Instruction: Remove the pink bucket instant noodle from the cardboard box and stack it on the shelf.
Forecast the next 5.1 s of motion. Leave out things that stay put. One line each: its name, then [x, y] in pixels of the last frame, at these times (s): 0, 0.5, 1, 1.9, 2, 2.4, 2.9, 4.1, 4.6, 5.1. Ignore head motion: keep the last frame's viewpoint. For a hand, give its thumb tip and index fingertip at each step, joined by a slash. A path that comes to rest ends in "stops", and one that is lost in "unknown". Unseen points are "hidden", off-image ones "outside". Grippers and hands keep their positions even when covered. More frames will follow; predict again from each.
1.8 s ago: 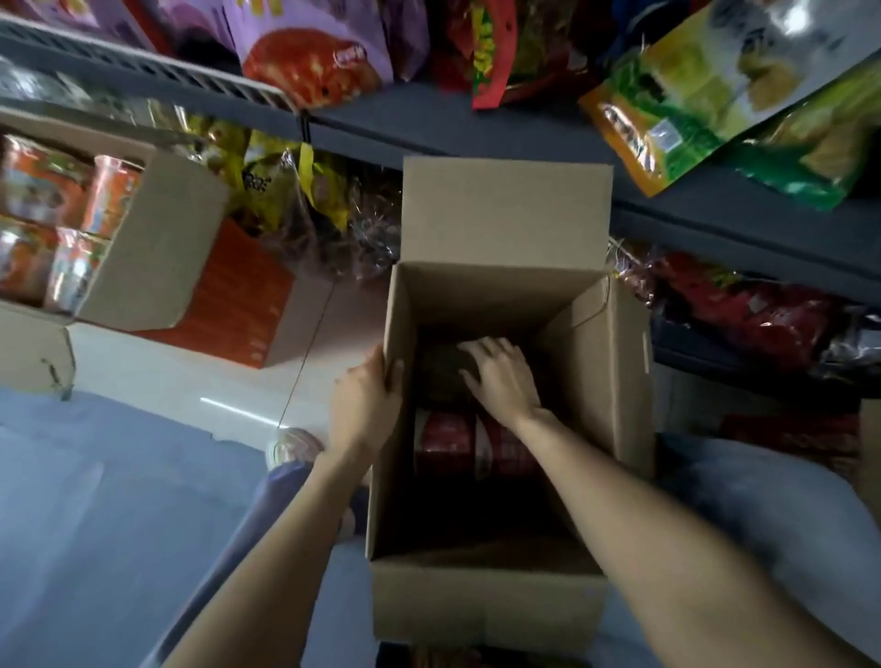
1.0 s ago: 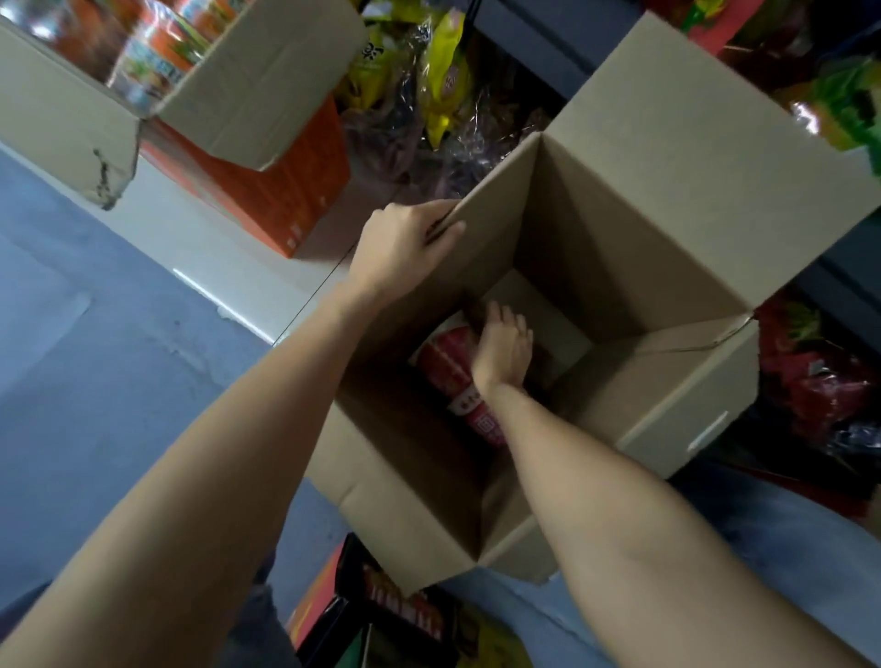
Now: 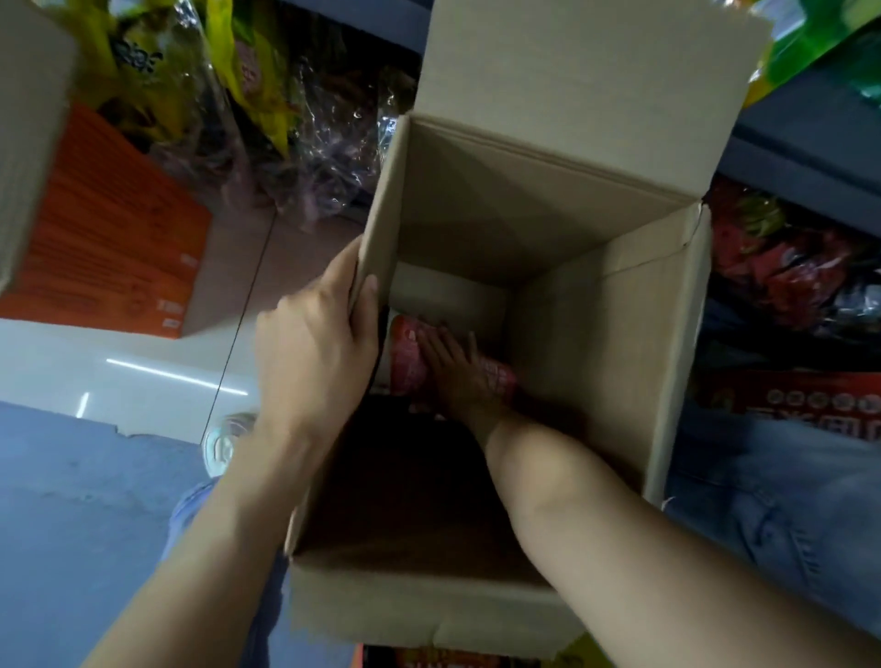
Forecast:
tall cardboard box with pink print: [502, 358] [368, 374] [415, 360] [495, 377] [495, 377] [495, 377] [495, 377] [353, 371] [364, 324] [390, 323]
pink noodle bucket: [416, 357] [354, 372] [335, 335] hidden hidden hidden hidden hidden hidden hidden
pink noodle bucket: [496, 381] [496, 381] [496, 381] [496, 381] [496, 381] [496, 381] [496, 381] [377, 294] [327, 316] [302, 348]
left hand: [373, 278]/[375, 233] [164, 360]/[177, 372] [210, 334]/[207, 300] unknown
right hand: [414, 404]/[422, 332] [358, 379]/[331, 331] [340, 346]/[320, 274] unknown

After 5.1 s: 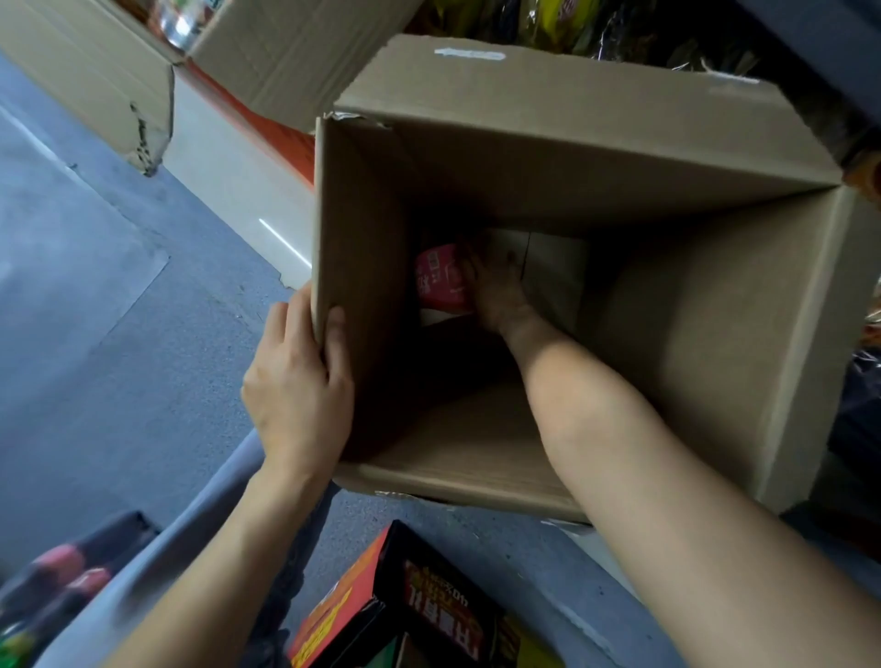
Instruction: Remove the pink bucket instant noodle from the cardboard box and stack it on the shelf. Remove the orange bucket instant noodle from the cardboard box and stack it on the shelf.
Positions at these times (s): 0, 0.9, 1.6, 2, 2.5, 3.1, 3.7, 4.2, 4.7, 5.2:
tall cardboard box with pink print: [571, 296] [558, 291] [558, 291] [558, 291] [558, 291] [556, 307] [607, 320] [536, 239] stops
pink noodle bucket: [449, 281] [618, 330] hidden hidden hidden hidden hidden hidden hidden hidden
left hand: [329, 308]/[314, 300] [435, 332]/[374, 213] unknown
right hand: [468, 290]/[456, 247] [627, 361]/[738, 253] unknown

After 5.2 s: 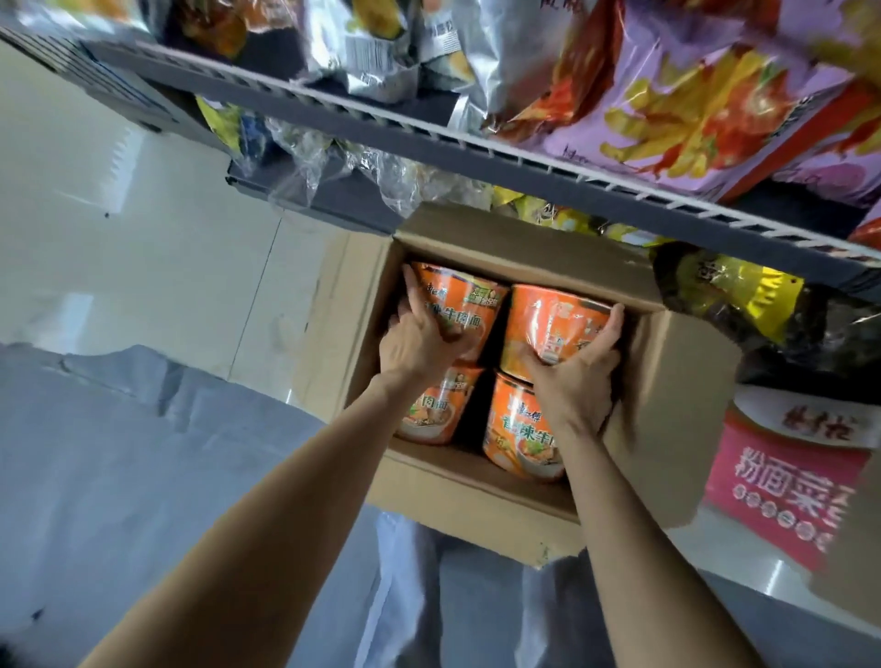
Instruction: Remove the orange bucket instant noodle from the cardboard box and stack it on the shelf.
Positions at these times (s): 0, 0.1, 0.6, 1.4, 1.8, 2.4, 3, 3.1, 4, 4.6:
orange noodle bucket: [457, 309] [458, 310] [444, 313] [446, 173] outside hidden hidden hidden hidden hidden
orange noodle bucket: [555, 335] [559, 337] [618, 359] [563, 204] hidden hidden hidden hidden hidden hidden
orange noodle bucket: [435, 406] [435, 406] [435, 406] [435, 406] [435, 406] hidden hidden hidden [419, 393] [444, 354]
orange noodle bucket: [524, 430] [524, 430] [524, 430] [524, 430] [524, 430] hidden hidden hidden [504, 425] [529, 383]
left hand: [476, 333]/[402, 264] [483, 330]/[408, 256] [470, 349]/[414, 263] [434, 292]/[366, 95] [172, 234]/outside unknown
right hand: [516, 342]/[618, 307] [522, 347]/[634, 312] [567, 380]/[660, 350] [467, 295]/[748, 208] unknown

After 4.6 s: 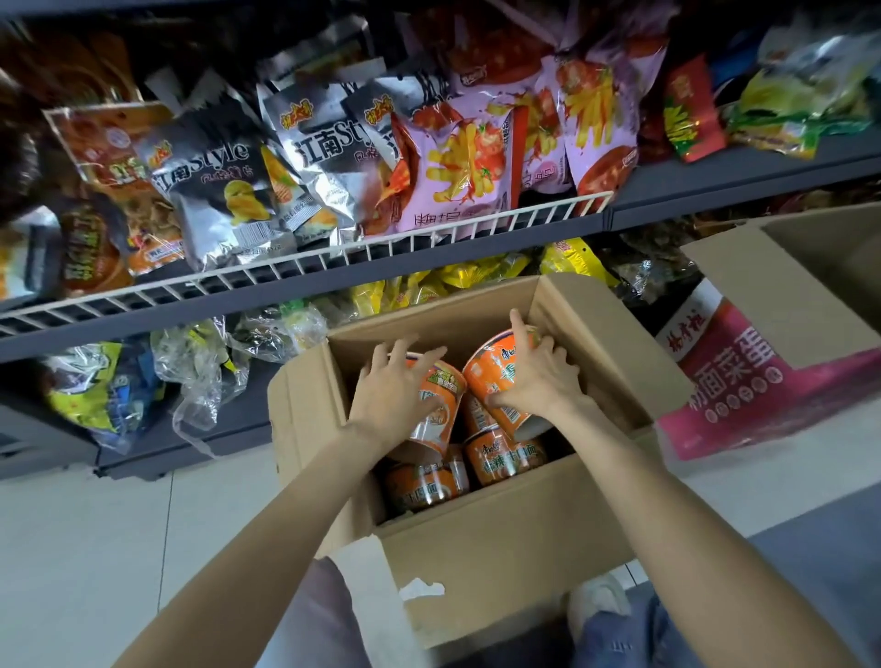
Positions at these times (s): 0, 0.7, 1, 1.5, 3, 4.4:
orange noodle bucket: [427, 406] [450, 375] [388, 194] outside outside outside
orange noodle bucket: [507, 379] [561, 273] [549, 49] outside outside outside
orange noodle bucket: [482, 413] [482, 413] [482, 413] hidden hidden [502, 427]
left hand: [444, 393]/[442, 339] [463, 375]/[420, 331] [395, 240]/[312, 116] outside outside [384, 384]/[378, 382]
right hand: [484, 402]/[519, 309] [563, 279]/[635, 250] [561, 37]/[632, 62] outside outside [482, 437]/[532, 379]

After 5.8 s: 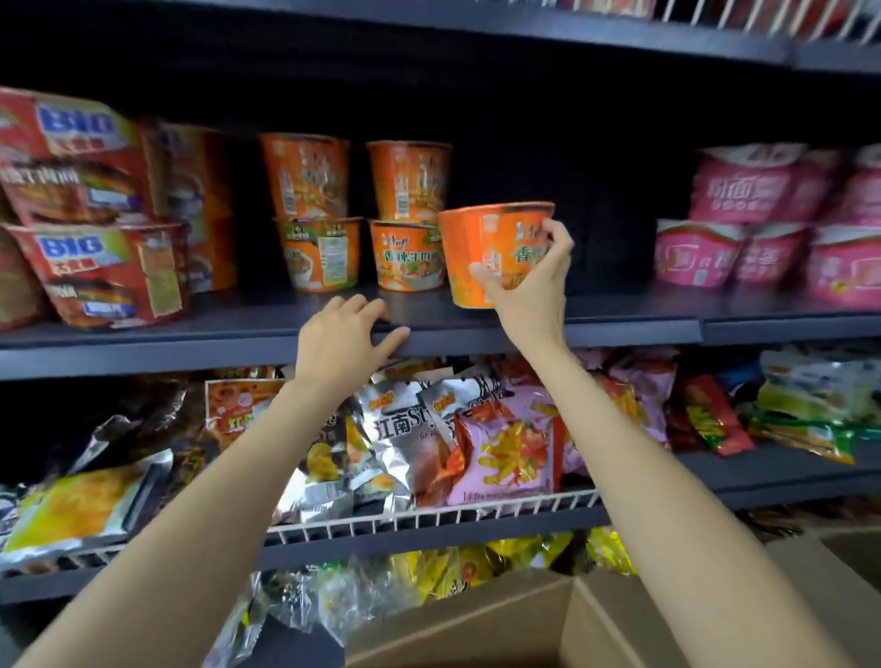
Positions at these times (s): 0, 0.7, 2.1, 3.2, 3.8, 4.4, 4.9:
orange noodle bucket: hidden hidden outside [546, 228] [500, 176] hidden hidden
left hand: [403, 325]/[379, 321] [400, 320]/[373, 317] [408, 651]/[400, 647] [464, 348]/[444, 316] [449, 315]/[441, 319] [453, 447]/[452, 450] [392, 667]/[402, 645]
right hand: [475, 264]/[539, 224] [496, 295]/[490, 290] outside [523, 233]/[615, 185] [498, 199]/[545, 175] [519, 483]/[512, 477] outside

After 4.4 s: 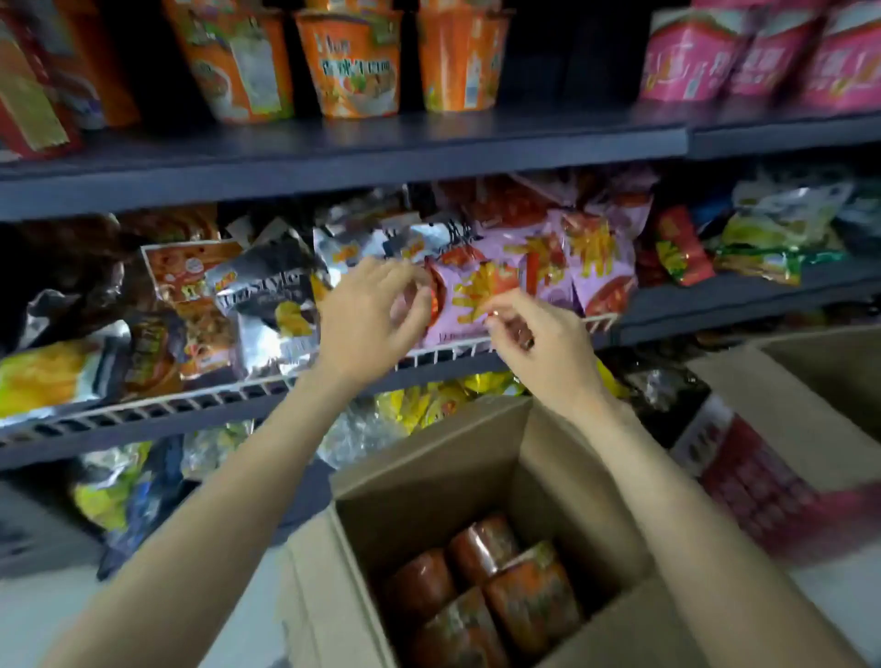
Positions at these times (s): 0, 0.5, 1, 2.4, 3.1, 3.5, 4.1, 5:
orange noodle bucket: [533, 596] [530, 620] [509, 580] [573, 490] [575, 227] [377, 48] [367, 33] [367, 33]
orange noodle bucket: [457, 635] [457, 635] [457, 635] [481, 627] [370, 291] [265, 98] outside outside
left hand: [424, 284]/[423, 290] [385, 487]/[392, 470] [382, 498]/[390, 481] [452, 630]/[505, 558] [369, 367]/[322, 226] [239, 206]/[235, 22] outside [363, 117]/[339, 59]
right hand: [493, 315]/[486, 312] [505, 588]/[497, 549] [492, 594]/[484, 515] [562, 518]/[600, 417] [544, 247]/[684, 136] [353, 73]/outside outside [467, 127]/[460, 102]

